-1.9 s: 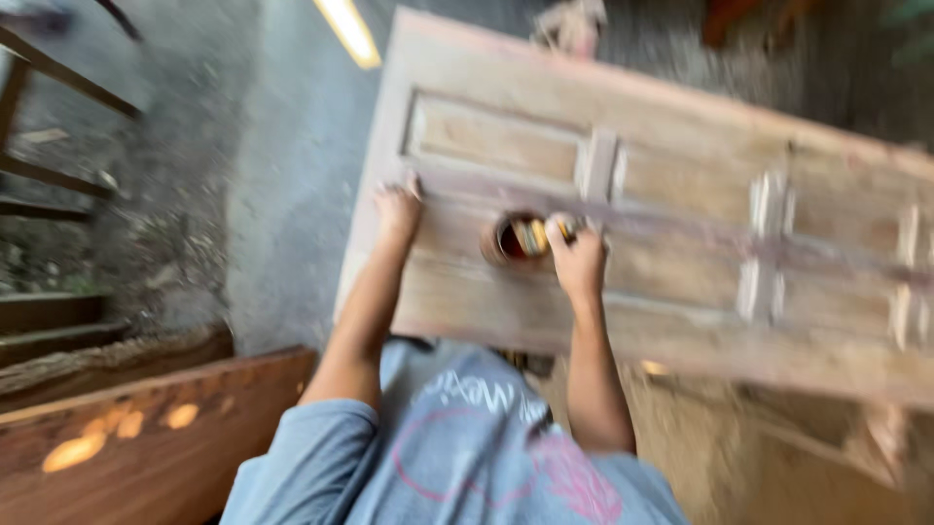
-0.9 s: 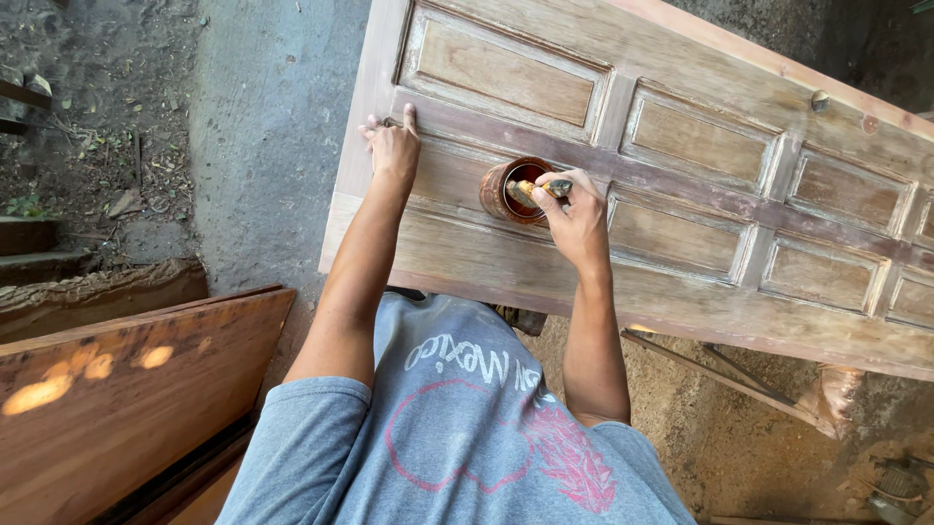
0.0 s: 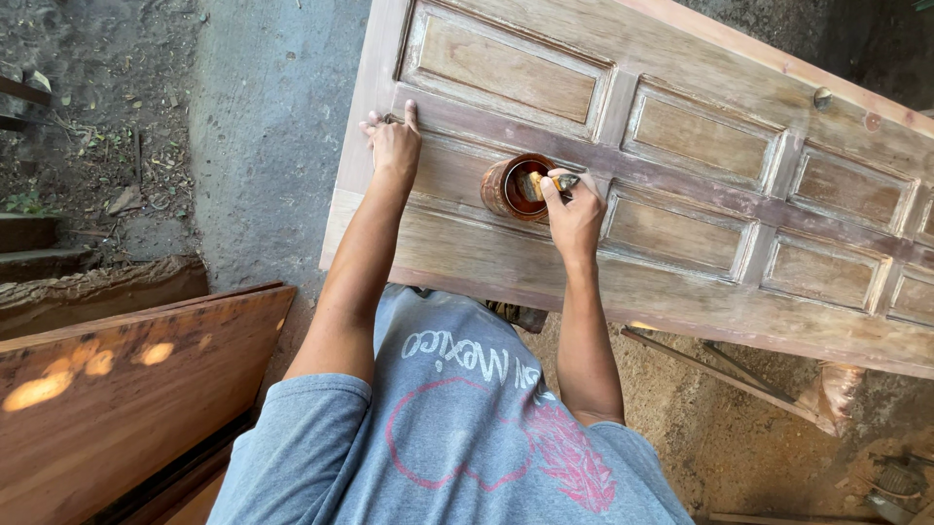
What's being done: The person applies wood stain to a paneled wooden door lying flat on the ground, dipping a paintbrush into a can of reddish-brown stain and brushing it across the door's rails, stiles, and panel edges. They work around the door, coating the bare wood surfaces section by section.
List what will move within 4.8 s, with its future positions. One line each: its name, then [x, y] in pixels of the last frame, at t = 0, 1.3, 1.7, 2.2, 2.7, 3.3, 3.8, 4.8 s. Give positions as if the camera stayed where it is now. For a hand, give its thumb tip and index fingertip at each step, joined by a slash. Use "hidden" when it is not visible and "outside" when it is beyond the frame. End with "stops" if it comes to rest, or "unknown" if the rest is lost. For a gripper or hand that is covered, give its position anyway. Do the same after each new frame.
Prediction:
right hand: [544, 180]/[552, 175] [550, 174]/[553, 177] [551, 162]/[552, 172] [550, 172]/[557, 173] [539, 173]/[545, 176] [553, 168]/[553, 175] [553, 172]/[554, 182] [573, 164]/[571, 176]

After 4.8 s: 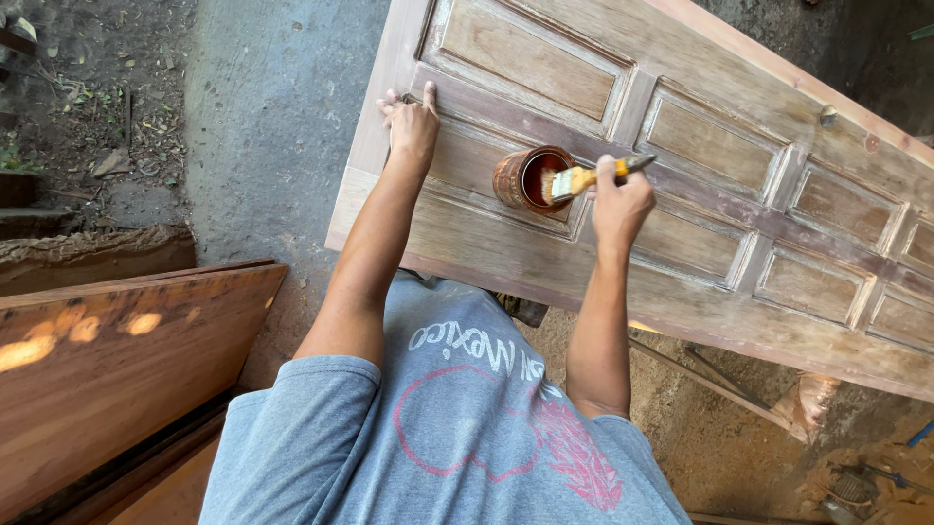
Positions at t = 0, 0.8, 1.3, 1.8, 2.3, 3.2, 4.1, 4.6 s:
yellow-handled paintbrush: [593, 176] [557, 161] [557, 157] [587, 142] [586, 146] [539, 164] [552, 159] [556, 166]
right hand: [605, 156]/[601, 168] [552, 155]/[564, 152] [552, 157]/[563, 149] [583, 120]/[596, 136] [596, 118]/[594, 134] [538, 159]/[548, 156] [546, 161]/[557, 150] [555, 173]/[558, 161]

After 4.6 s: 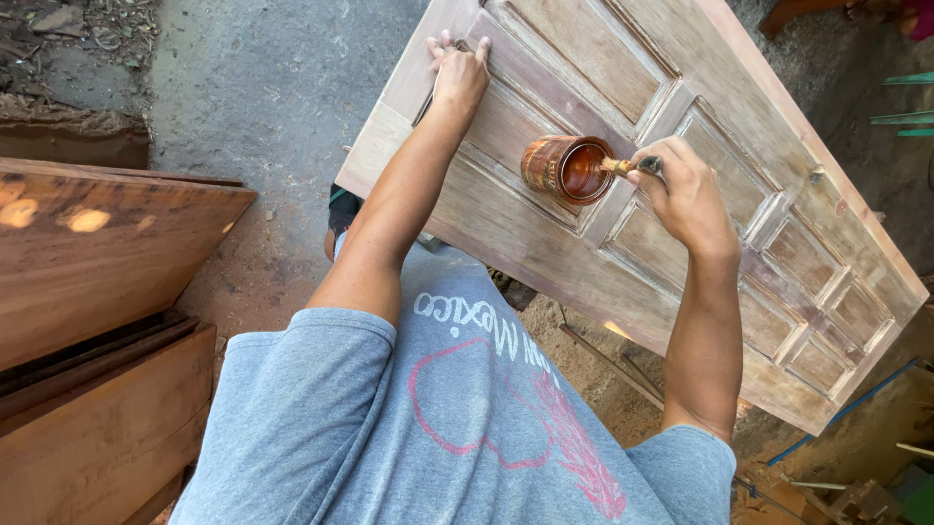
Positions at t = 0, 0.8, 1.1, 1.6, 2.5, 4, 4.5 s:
yellow-handled paintbrush: [630, 166] [645, 171] [652, 164] [651, 170] [668, 171] [616, 181] [612, 175]
right hand: [628, 173]/[634, 162] [646, 167]/[654, 162] [667, 142]/[662, 155] [676, 152]/[662, 163] [675, 164]/[683, 160] [617, 173]/[622, 173] [613, 162]/[618, 166]

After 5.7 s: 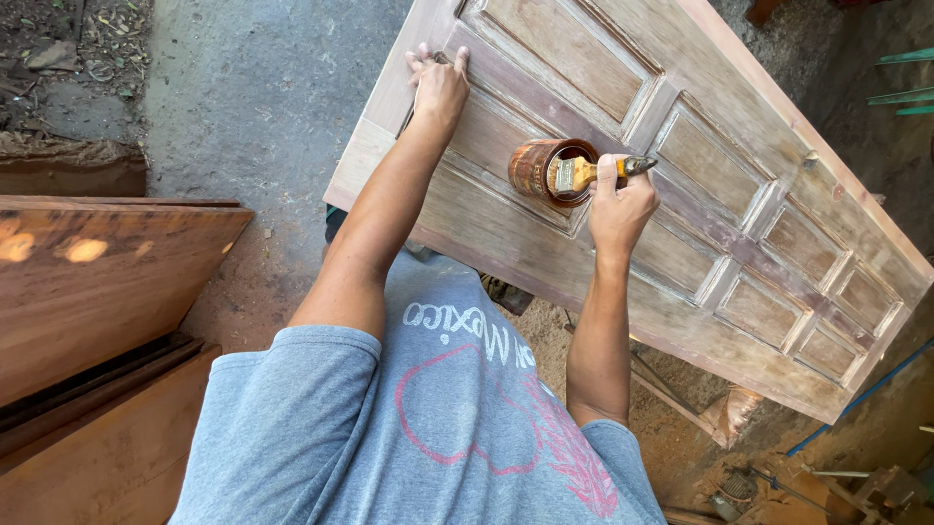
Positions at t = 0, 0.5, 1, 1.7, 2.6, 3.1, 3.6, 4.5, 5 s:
yellow-handled paintbrush: [597, 171] [629, 171] [634, 167] [635, 168] [623, 169] [643, 183] [657, 244] [649, 320] [533, 286]
left hand: [446, 73]/[463, 35] [444, 72]/[464, 35] [444, 73]/[462, 35] [445, 71]/[464, 34] [446, 76]/[472, 38] [456, 78]/[477, 44] [454, 101]/[485, 50] [385, 273]/[393, 277] [283, 247]/[291, 255]
right hand: [606, 154]/[606, 163] [640, 154]/[640, 160] [642, 149]/[649, 154] [656, 146]/[647, 159] [622, 170]/[632, 165] [648, 183]/[655, 178] [685, 251]/[675, 245] [650, 326]/[656, 322] [533, 295]/[540, 289]

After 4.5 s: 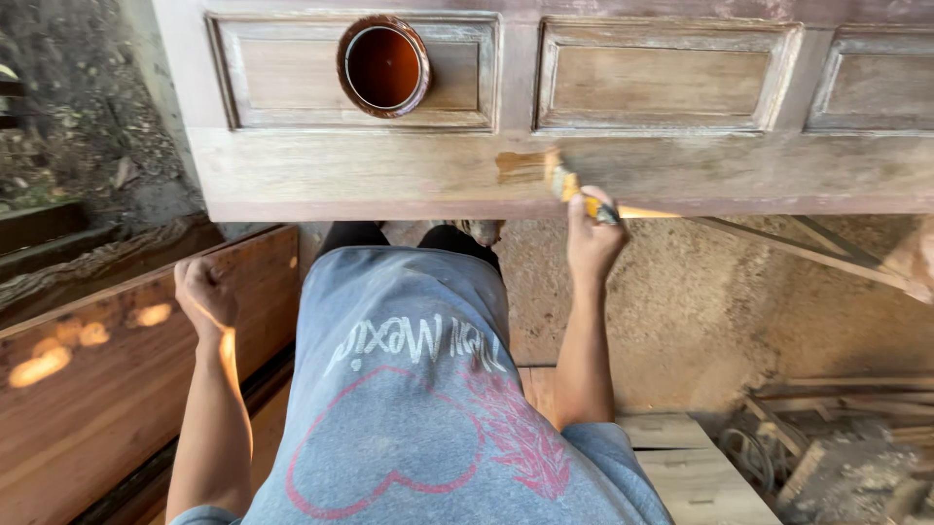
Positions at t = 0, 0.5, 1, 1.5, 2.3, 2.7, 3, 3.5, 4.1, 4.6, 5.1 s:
yellow-handled paintbrush: [575, 191] [368, 219] [311, 206] [393, 185] [605, 184] [602, 172] [579, 208] [561, 241] [525, 143] [278, 70] [259, 56]
left hand: [214, 270]/[219, 272] [156, 275]/[167, 279] [139, 289]/[150, 290] [170, 266]/[179, 261] [206, 266]/[193, 256] [178, 247]/[174, 234] [243, 267]/[235, 251] [251, 267]/[244, 251] [308, 356]/[302, 349] [121, 263]/[119, 256] [183, 307]/[189, 298]
right hand: [578, 198]/[587, 190] [373, 229]/[378, 218] [314, 210]/[322, 200] [395, 183]/[401, 174] [610, 176]/[613, 177] [603, 174]/[608, 170] [575, 214]/[579, 213] [553, 246]/[562, 243] [528, 150]/[540, 136] [273, 66]/[280, 56] [247, 53]/[264, 47]

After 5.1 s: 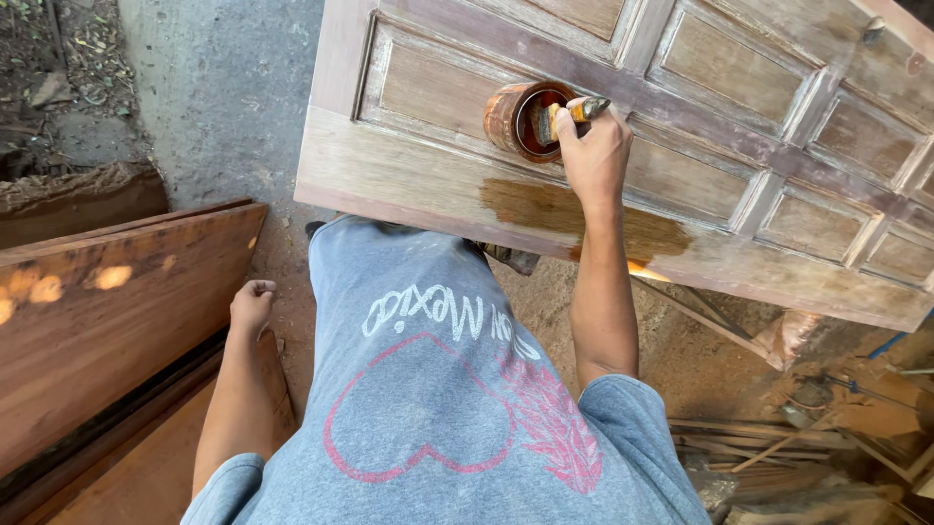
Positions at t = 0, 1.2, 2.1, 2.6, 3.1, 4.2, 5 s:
yellow-handled paintbrush: [566, 115] [619, 185] [532, 240] [410, 211] [413, 201] [568, 228] [390, 181]
left hand: [272, 283]/[276, 275] [497, 178]/[497, 128] [346, 150]/[343, 116] [162, 216]/[164, 201] [118, 212]/[120, 199] [208, 219]/[208, 203] [152, 255]/[150, 241]
right hand: [560, 111]/[572, 110] [629, 185]/[624, 180] [538, 246]/[544, 239] [408, 221]/[416, 212] [414, 204]/[420, 196] [569, 230]/[576, 228] [391, 188]/[398, 177]

